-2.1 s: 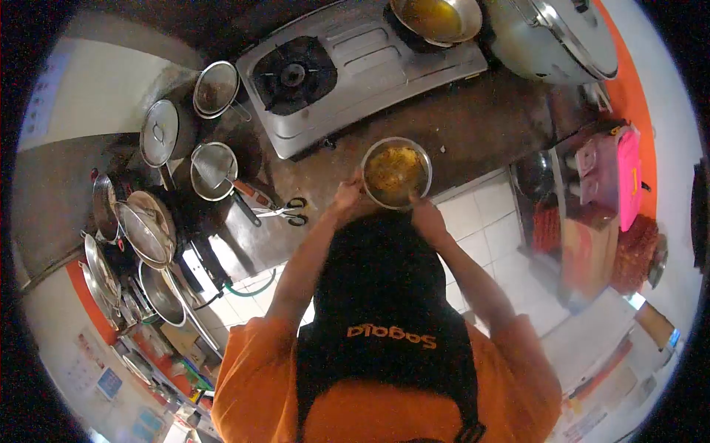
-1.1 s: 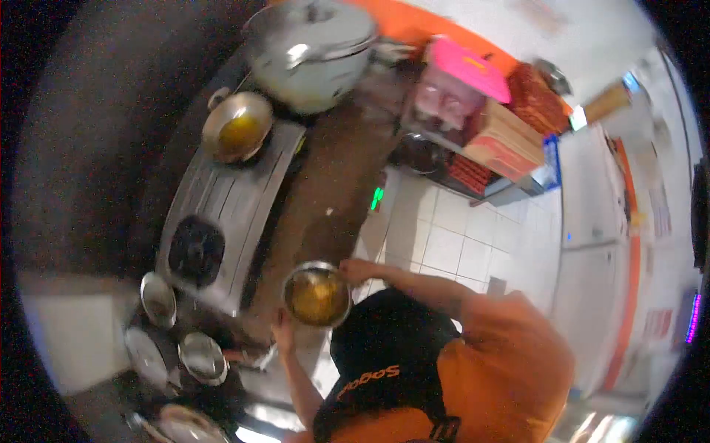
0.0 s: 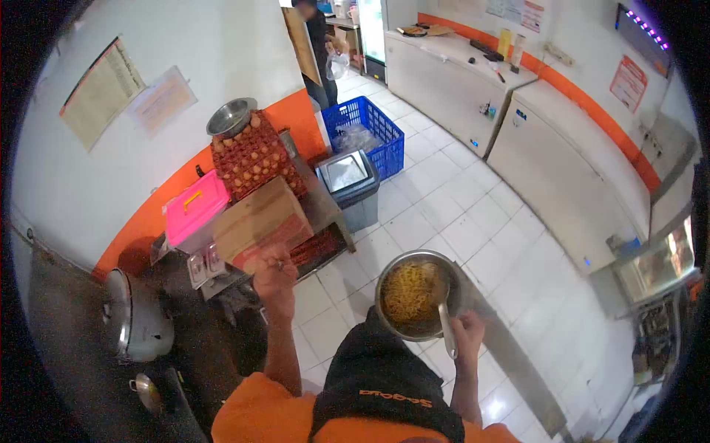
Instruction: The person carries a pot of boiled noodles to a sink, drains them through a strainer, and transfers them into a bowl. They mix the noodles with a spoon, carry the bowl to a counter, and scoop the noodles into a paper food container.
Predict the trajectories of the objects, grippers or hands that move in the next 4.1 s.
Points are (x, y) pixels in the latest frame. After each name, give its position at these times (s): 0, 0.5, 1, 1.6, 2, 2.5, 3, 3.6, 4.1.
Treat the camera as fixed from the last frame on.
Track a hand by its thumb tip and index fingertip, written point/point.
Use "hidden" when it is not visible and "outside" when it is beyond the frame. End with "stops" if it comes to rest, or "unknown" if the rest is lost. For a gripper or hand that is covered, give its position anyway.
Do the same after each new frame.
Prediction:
steel mixing bowl: (418, 295) (500, 193) (525, 132) (474, 61) (450, 49) (404, 27) (372, 19) (318, 23) (270, 38)
large serving spoon: (443, 310) (510, 209) (534, 144) (482, 65) (460, 52) (413, 27) (380, 18) (325, 21) (275, 35)
yellow cooked noodles: (410, 295) (491, 193) (518, 132) (471, 62) (448, 51) (402, 28) (372, 21) (317, 26) (270, 39)
left hand: (293, 259)/(285, 246) (430, 79)/(404, 65) (479, 23)/(469, 19) (442, 0)/outside outside (397, 51)/(391, 60) (353, 22)/(346, 23) (318, 38)/(316, 43) (265, 38)/(263, 42)
right hand: (455, 316)/(457, 317) (517, 211)/(516, 216) (539, 141)/(537, 144) (485, 69)/(486, 66) (462, 51)/(462, 52) (415, 25)/(416, 26) (382, 16)/(383, 17) (325, 20)/(326, 20) (277, 33)/(278, 33)

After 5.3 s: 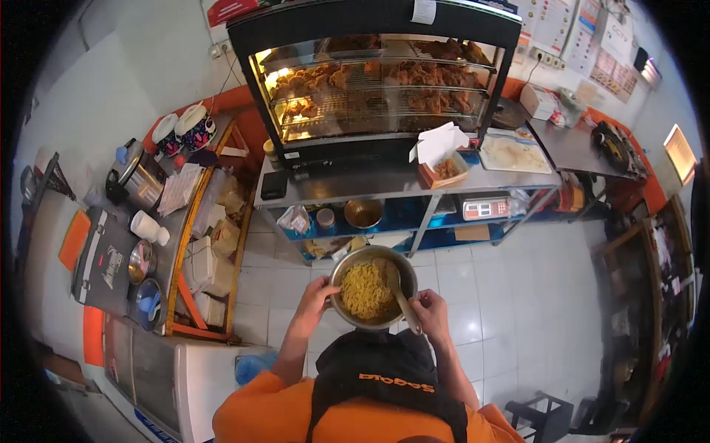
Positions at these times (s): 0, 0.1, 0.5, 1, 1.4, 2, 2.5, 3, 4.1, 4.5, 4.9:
steel mixing bowl: (373, 287) (382, 254) (388, 176) (377, 168) (375, 170) (368, 181) (360, 188) (361, 173) (394, 137) stops
large serving spoon: (401, 298) (408, 267) (407, 179) (391, 163) (389, 161) (382, 174) (376, 180) (378, 167) (405, 145) (406, 149) (410, 152)
yellow cooked noodles: (366, 289) (375, 262) (375, 191) (367, 185) (366, 187) (358, 198) (353, 206) (351, 194) (384, 152) (386, 153) (389, 149)
small paper box of fried chicken pieces: (445, 166) (445, 166) (445, 166) (441, 170) (449, 154) (480, 162) stops
large white paper food container: (443, 176) (443, 176) (443, 176) (443, 176) (443, 176) (443, 176) (434, 170) (416, 157) (421, 156) stops
left hand: (337, 284)/(338, 282) (349, 249)/(349, 246) (364, 186)/(361, 183) (362, 179)/(358, 178) (364, 182)/(360, 183) (357, 190)/(353, 188) (343, 195)/(343, 195) (341, 180)/(340, 178) (377, 144)/(378, 146) (380, 142)/(380, 145) (386, 140)/(387, 141)
right hand: (412, 298)/(415, 300) (419, 265)/(421, 270) (414, 172)/(416, 175) (459, 162)/(457, 161) (466, 150)/(466, 150) (494, 153)/(496, 157) (456, 166)/(456, 168) (436, 164)/(437, 167) (426, 149)/(423, 157) (429, 154)/(431, 158) (431, 155)/(432, 159)

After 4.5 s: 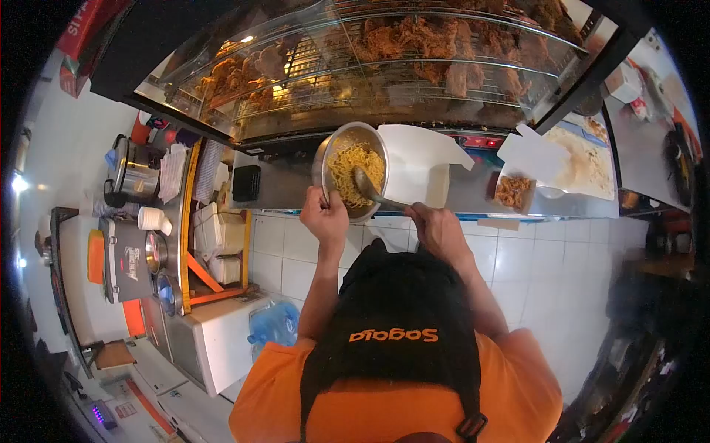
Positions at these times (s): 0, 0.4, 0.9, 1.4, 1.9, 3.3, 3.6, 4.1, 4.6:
steel mixing bowl: (352, 173) (357, 165) (359, 169) (359, 171) (361, 172) (342, 181) (349, 207) (317, 259) (259, 352)
large serving spoon: (375, 195) (380, 204) (421, 184) (392, 192) (394, 198) (425, 200) (375, 214) (331, 290) (291, 363)
yellow cooked noodles: (357, 175) (361, 168) (369, 172) (375, 168) (384, 168) (408, 173) stops
left hand: (329, 188)/(326, 198) (339, 182)/(337, 191) (347, 184)/(344, 193) (345, 185)/(343, 194) (348, 185)/(346, 194) (320, 197)/(315, 206) (315, 221)/(316, 230) (296, 287)/(303, 286) (260, 368)/(266, 370)
right hand: (412, 209)/(418, 211) (415, 215)/(417, 216) (442, 201)/(446, 206) (420, 205)/(425, 207) (420, 213)/(421, 213) (448, 217)/(446, 221) (413, 235)/(410, 228) (359, 331)/(350, 298) (264, 337)/(259, 327)

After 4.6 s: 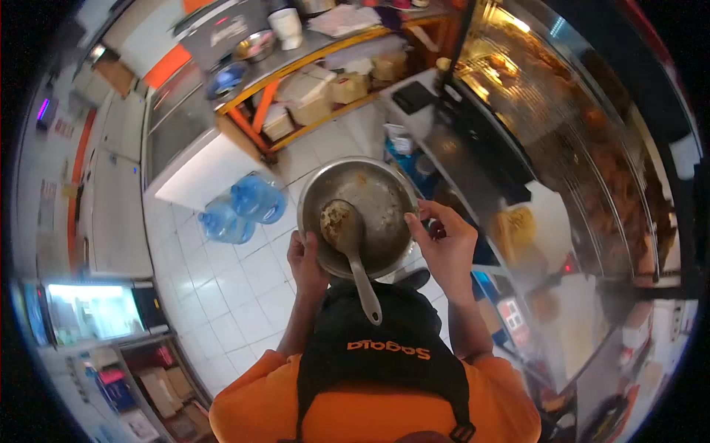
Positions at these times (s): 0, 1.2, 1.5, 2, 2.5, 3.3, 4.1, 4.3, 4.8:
steel mixing bowl: (358, 218) (121, 317) (119, 318) (82, 293) (77, 258) (77, 189) (96, 126) (102, 113) (127, 63)
large serving spoon: (353, 257) (130, 316) (124, 313) (85, 286) (80, 253) (79, 192) (96, 129) (103, 116) (125, 68)
left hand: (310, 230)/(313, 237) (121, 334)/(124, 332) (117, 328)/(122, 328) (85, 304)/(89, 302) (79, 267)/(81, 266) (74, 197)/(75, 197) (91, 131)/(94, 131) (97, 117)/(99, 118) (121, 66)/(124, 66)
right hand: (414, 215)/(423, 204) (52, 221)/(53, 241) (63, 214)/(61, 235) (120, 240)/(125, 240) (112, 213)/(115, 214) (142, 162)/(141, 164) (121, 116)/(125, 115) (125, 112)/(129, 112) (141, 85)/(143, 85)

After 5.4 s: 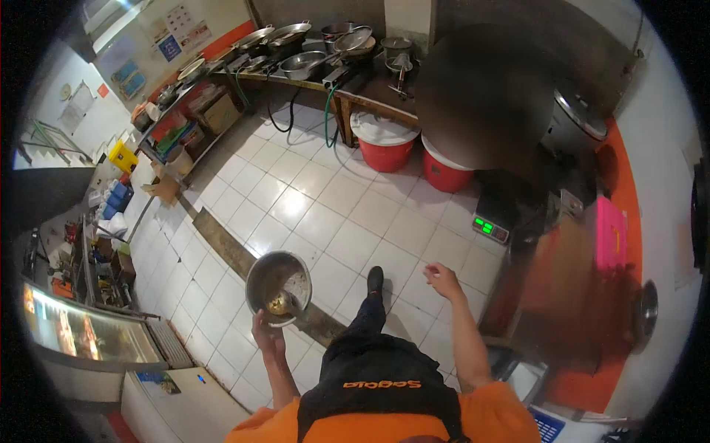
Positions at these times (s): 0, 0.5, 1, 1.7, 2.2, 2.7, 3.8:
steel mixing bowl: (278, 288) (344, 122) (367, 87) (383, 72) hidden hidden hidden
large serving spoon: (293, 310) (349, 135) (366, 90) (392, 68) hidden hidden hidden
left hand: (259, 309)/(264, 302) (323, 129)/(326, 127) (360, 89)/(359, 87) (383, 86)/(382, 93) (423, 109)/(416, 132) (297, 146)/(244, 208) (368, 440)/(369, 437)
right hand: (426, 275)/(429, 272) (469, 303)/(465, 308) (470, 224)/(473, 222) (374, 173)/(375, 180) (336, 203)/(337, 208) (287, 238)/(285, 235) outside

